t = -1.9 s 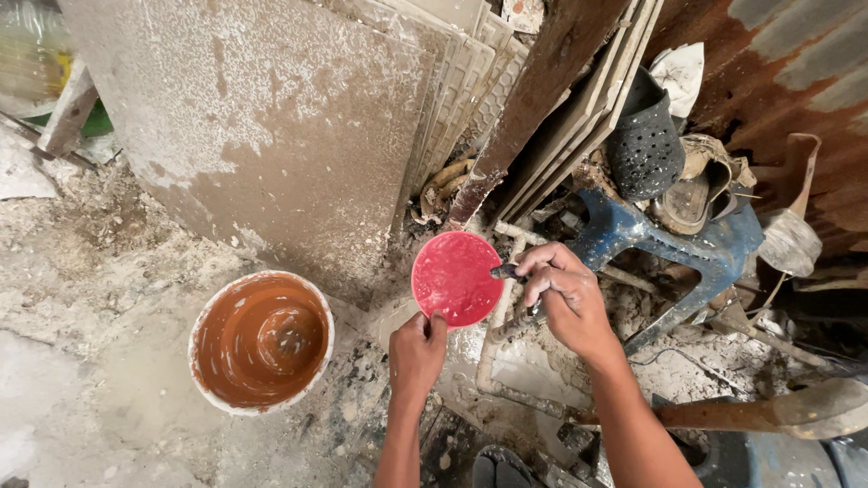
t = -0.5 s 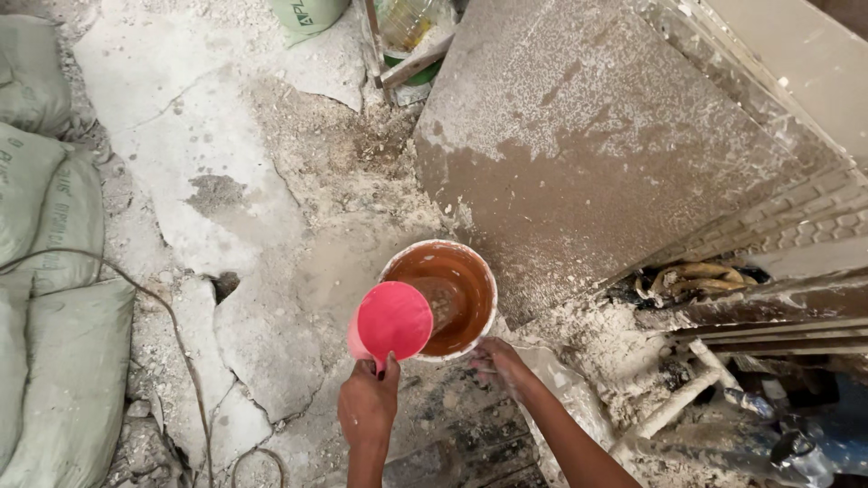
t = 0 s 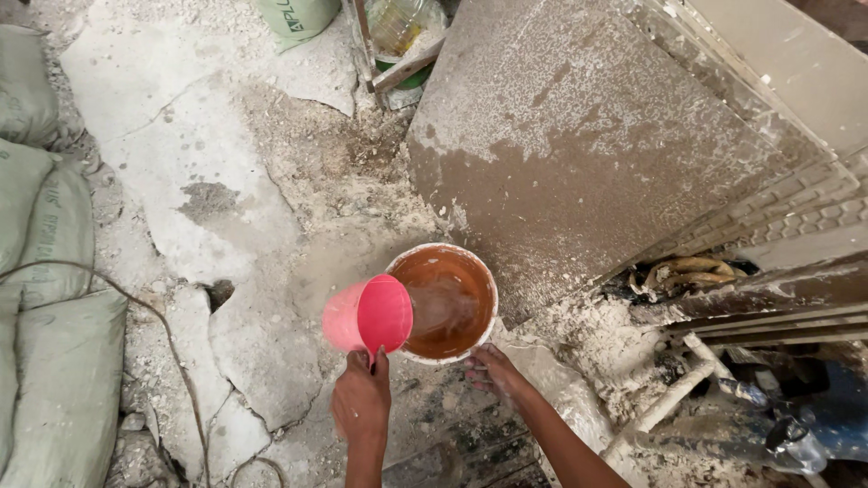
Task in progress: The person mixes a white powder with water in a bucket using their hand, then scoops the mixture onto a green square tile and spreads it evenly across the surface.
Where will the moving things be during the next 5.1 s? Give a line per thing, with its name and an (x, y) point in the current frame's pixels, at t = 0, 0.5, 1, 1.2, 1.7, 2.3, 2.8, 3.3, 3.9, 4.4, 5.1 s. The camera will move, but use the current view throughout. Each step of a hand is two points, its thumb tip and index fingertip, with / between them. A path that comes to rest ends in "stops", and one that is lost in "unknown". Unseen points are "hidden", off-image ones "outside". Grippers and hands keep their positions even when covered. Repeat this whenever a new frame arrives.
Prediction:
pink plastic water dipper: (369, 316) (384, 304) (451, 257) (616, 164) hidden hidden hidden outside outside hidden hidden
orange bucket: (443, 302) (443, 302) (443, 302) (443, 302) (443, 302) (430, 303) (421, 300) (279, 305) hidden outside outside
left hand: (381, 349)/(368, 360) (402, 344)/(389, 347) (446, 317)/(445, 295) (537, 245)/(560, 217) unknown
right hand: (470, 343)/(466, 350) (501, 361)/(491, 356) (585, 373)/(573, 357) (640, 416)/(617, 382) (626, 448)/(605, 417) (461, 325)/(469, 325) (487, 339)/(485, 334) (724, 466)/(645, 369) outside outside outside

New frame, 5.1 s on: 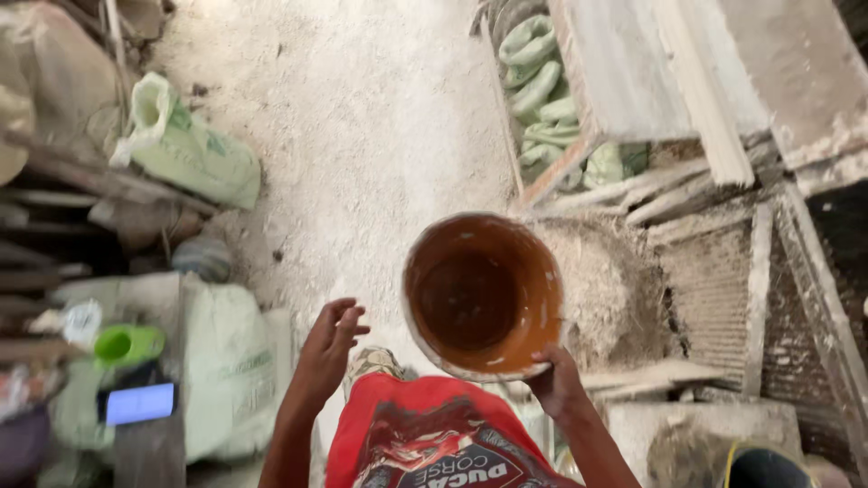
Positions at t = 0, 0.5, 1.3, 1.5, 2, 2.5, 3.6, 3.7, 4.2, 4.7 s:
orange bucket: (483, 297) (417, 75) outside outside outside outside outside outside outside outside
left hand: (349, 316)/(354, 307) (327, 50)/(337, 63) outside outside outside outside outside outside outside outside
right hand: (538, 354)/(532, 346) (471, 134)/(463, 132) outside outside outside outside outside outside outside outside

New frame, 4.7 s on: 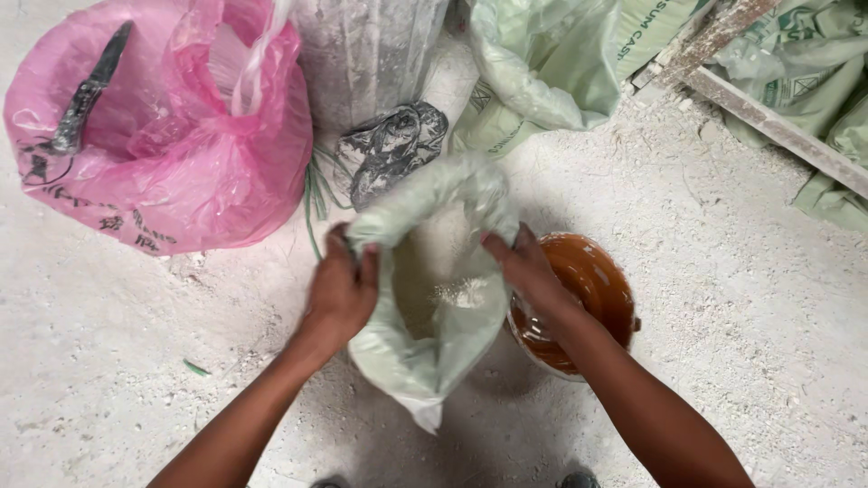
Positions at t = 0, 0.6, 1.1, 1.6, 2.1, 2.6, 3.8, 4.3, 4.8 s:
light green sack of white powder: (431, 282) (433, 238) (403, 244) (400, 261) (402, 260) (409, 269) (416, 282) (416, 271) (422, 274)
left hand: (377, 243)/(344, 223) (333, 202)/(343, 194) (385, 293)/(383, 281) (312, 324)/(321, 302) (365, 262)/(383, 262) (354, 268)/(345, 256) (372, 262)/(356, 231) (363, 259)/(342, 224) (369, 259)/(332, 221)
right hand: (487, 234)/(498, 227) (521, 195)/(555, 175) (449, 245)/(457, 235) (517, 229)/(490, 227) (418, 184)/(425, 184) (461, 242)/(490, 229) (395, 311)/(411, 296) (377, 262)/(386, 254) (419, 247)/(395, 252)

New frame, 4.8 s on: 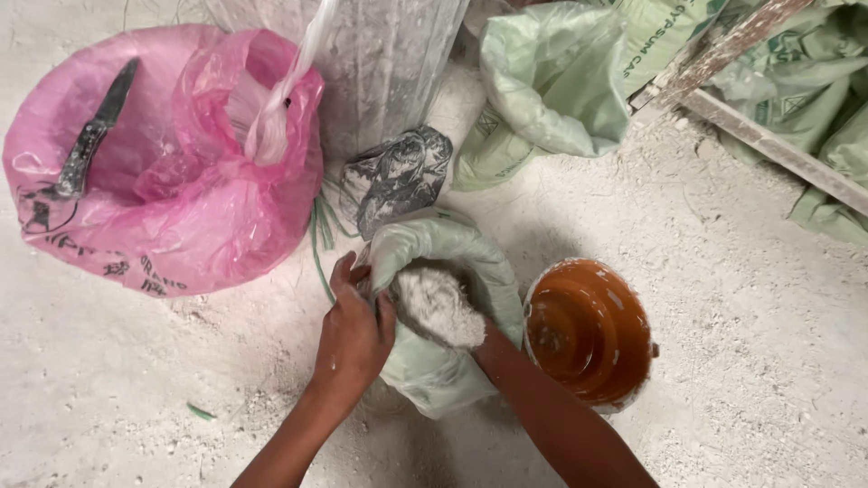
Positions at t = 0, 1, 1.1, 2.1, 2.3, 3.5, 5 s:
left hand: (382, 295)/(344, 257) (454, 314)/(444, 271) (454, 317)/(444, 273) (389, 312)/(386, 261) (381, 306)/(379, 258) (447, 315)/(440, 276) (379, 310)/(384, 260)
right hand: (426, 275)/(402, 280) (565, 313)/(545, 310) (565, 315)/(546, 311) (381, 281)/(385, 267) (370, 294)/(374, 283) (582, 287)/(552, 284) (383, 272)/(391, 267)

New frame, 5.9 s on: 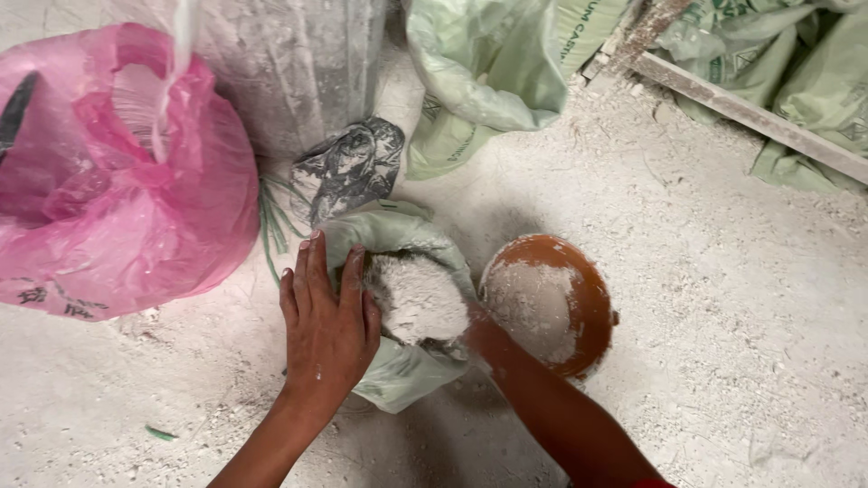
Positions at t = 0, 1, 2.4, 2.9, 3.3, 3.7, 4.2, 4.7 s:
light green sack of white powder: (389, 302) (389, 302) (389, 302) (389, 302) (389, 302) (389, 302) (348, 282) (343, 281)
left hand: (370, 294)/(352, 245) (346, 282)/(333, 244) (360, 303)/(352, 259) (433, 336)/(436, 300) (431, 349)/(436, 315) (457, 402)/(472, 381) (400, 342)/(441, 319) (428, 354)/(436, 324)
right hand: (417, 264)/(383, 273) (393, 310)/(392, 285) (401, 281)/(380, 290) (551, 273)/(539, 285) (522, 307)/(516, 295) (532, 286)/(540, 277) (428, 245)/(446, 215) (561, 277)/(570, 279)

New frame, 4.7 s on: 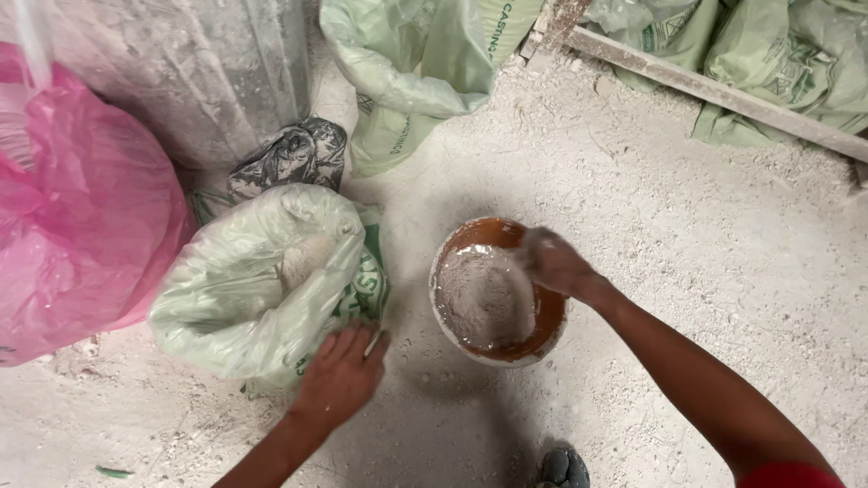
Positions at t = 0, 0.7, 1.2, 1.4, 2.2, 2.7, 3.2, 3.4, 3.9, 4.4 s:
orange bucket: (498, 291) (541, 328) outside outside outside outside outside stops
left hand: (384, 351)/(390, 320) (476, 325)/(464, 356) outside unknown
right hand: (513, 258)/(524, 258) (586, 313)/(605, 331) outside outside outside outside outside outside outside outside

